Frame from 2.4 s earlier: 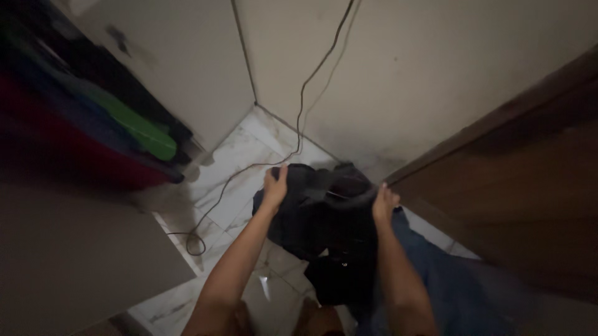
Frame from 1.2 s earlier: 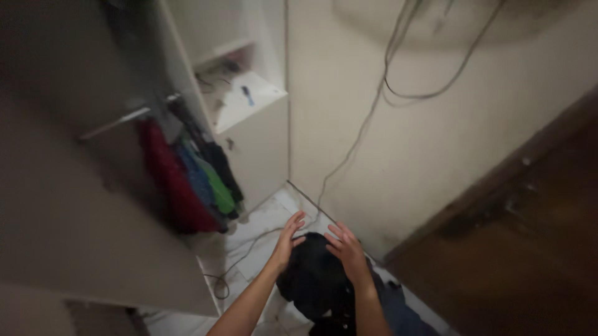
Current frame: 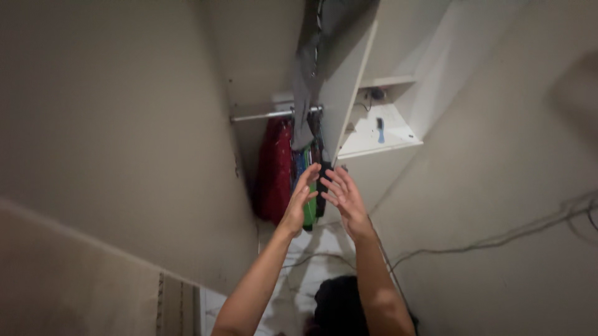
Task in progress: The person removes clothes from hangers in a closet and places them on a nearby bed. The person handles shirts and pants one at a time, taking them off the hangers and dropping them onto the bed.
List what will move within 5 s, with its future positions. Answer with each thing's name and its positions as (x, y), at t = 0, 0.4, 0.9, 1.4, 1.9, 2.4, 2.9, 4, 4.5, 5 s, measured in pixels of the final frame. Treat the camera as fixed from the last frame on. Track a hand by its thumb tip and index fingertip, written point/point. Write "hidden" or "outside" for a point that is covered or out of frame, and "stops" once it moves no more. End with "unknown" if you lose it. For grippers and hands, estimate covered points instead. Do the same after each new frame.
gray sweatpants on hanger: (313, 61) (313, 61) (313, 61) (358, 3) outside (356, 22) (401, 107) outside outside outside
left hand: (306, 186)/(314, 165) (292, 121)/(297, 104) outside outside outside outside outside (458, 253)/(456, 255) outside outside
right hand: (342, 194)/(339, 168) (326, 131)/(337, 101) outside unknown

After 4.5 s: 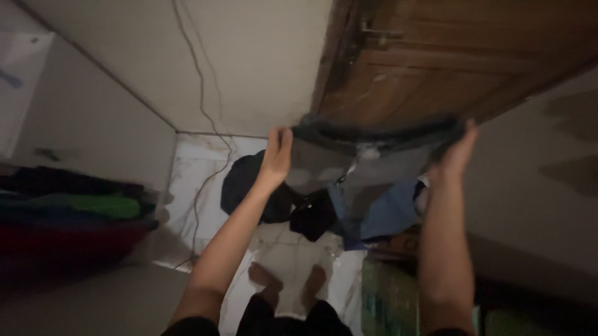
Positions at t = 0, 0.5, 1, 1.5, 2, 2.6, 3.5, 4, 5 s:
gray sweatpants on hanger: (366, 163) (349, 204) (323, 204) (293, 211) (293, 211) hidden hidden hidden hidden
red patterned shirt on hanger: (65, 247) (65, 247) (65, 247) (65, 247) (65, 247) (65, 247) (11, 262) (18, 266) outside
left hand: (287, 132)/(288, 131) (322, 180)/(315, 180) (341, 183)/(337, 174) (286, 197)/(287, 188) (133, 255)/(142, 221) outside outside outside outside
right hand: (468, 123)/(452, 112) (407, 216)/(394, 210) (377, 228)/(373, 227) (345, 205)/(340, 201) (217, 197)/(208, 179) (32, 293)/(29, 275) outside outside outside

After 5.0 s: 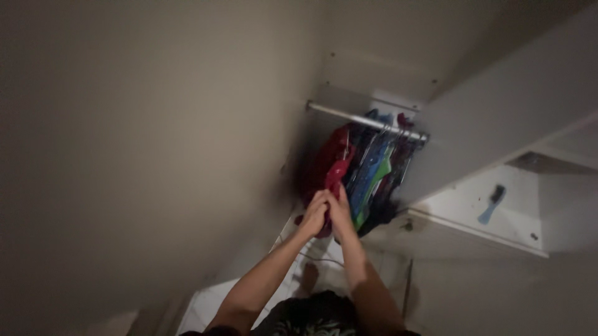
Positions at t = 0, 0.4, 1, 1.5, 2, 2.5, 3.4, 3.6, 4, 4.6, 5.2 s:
red patterned shirt on hanger: (327, 173) (318, 213) (277, 324) outside (68, 311) (48, 293) outside outside stops
left hand: (324, 205)/(332, 196) (281, 244)/(291, 234) (183, 334)/outside outside outside outside outside outside outside outside/(9, 321) outside/(172, 326)
right hand: (330, 191)/(333, 180) (332, 261)/(332, 238) outside outside (1, 291)/outside outside outside outside outside/(5, 263) (32, 322)/(51, 292) outside/(231, 324)

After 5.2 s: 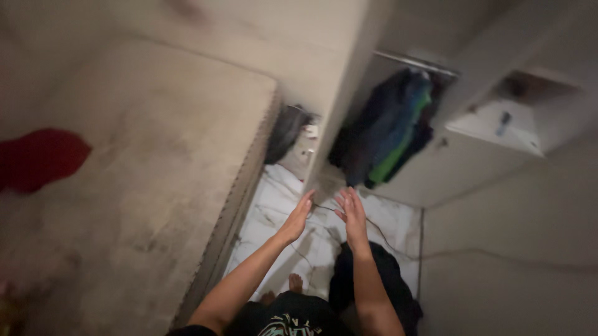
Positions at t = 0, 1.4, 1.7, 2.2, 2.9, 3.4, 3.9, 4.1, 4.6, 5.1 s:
blue-gray sweater on hanger: (360, 140) (397, 101) (393, 99) (389, 99) (391, 113) (389, 137) (346, 202) (318, 215) (210, 231) (146, 230)
left hand: (307, 201)/(312, 192) (388, 124)/(385, 122) (392, 123)/(389, 119) (391, 117)/(390, 119) (385, 116)/(385, 111) (377, 149)/(374, 149) (315, 200)/(314, 197) (272, 213)/(272, 208) (145, 263)/(138, 260) (45, 308)/(63, 286)
right hand: (348, 200)/(350, 189) (397, 128)/(396, 125) (389, 125)/(389, 126) (388, 128)/(390, 127) (397, 118)/(398, 116) (419, 121)/(416, 119) (385, 150)/(378, 153) (353, 158)/(340, 160) (238, 156)/(224, 166) (172, 152)/(161, 161)

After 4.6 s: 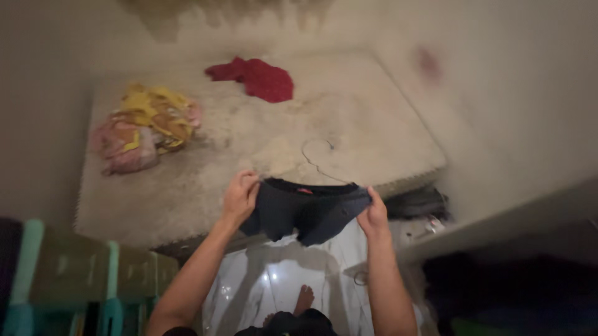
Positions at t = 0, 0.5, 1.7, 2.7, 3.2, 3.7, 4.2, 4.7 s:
blue-gray sweater on hanger: (304, 210) (276, 170) (257, 64) (241, 90) stops
left hand: (258, 185)/(258, 179) (206, 155)/(220, 153) (198, 12)/(204, 22) (274, 138)/(281, 136) (310, 193)/(322, 189) (400, 282)/(410, 283) outside outside
right hand: (371, 187)/(355, 183) (336, 143)/(324, 142) (312, 43)/(302, 41) (318, 148)/(313, 145) (334, 206)/(338, 194) (436, 327)/(443, 314) outside outside

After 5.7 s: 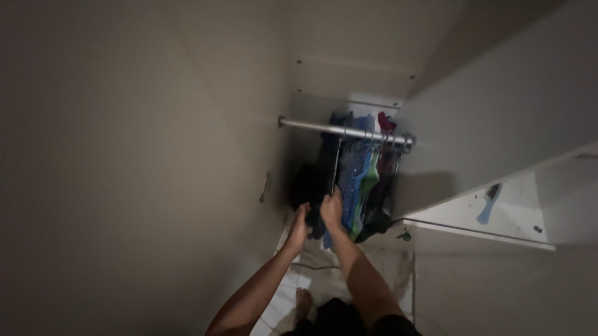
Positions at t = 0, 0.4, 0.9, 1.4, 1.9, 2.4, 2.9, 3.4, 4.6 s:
black top on hanger: (326, 177) (327, 191) (336, 299) outside outside outside outside outside outside
left hand: (300, 205)/(309, 201) (303, 214)/(313, 208) (285, 286)/(288, 253) (218, 335)/(254, 332) outside outside outside outside outside
right hand: (329, 193)/(336, 182) (341, 218)/(344, 205) outside/(379, 322) outside outside outside outside outside/(9, 327) outside

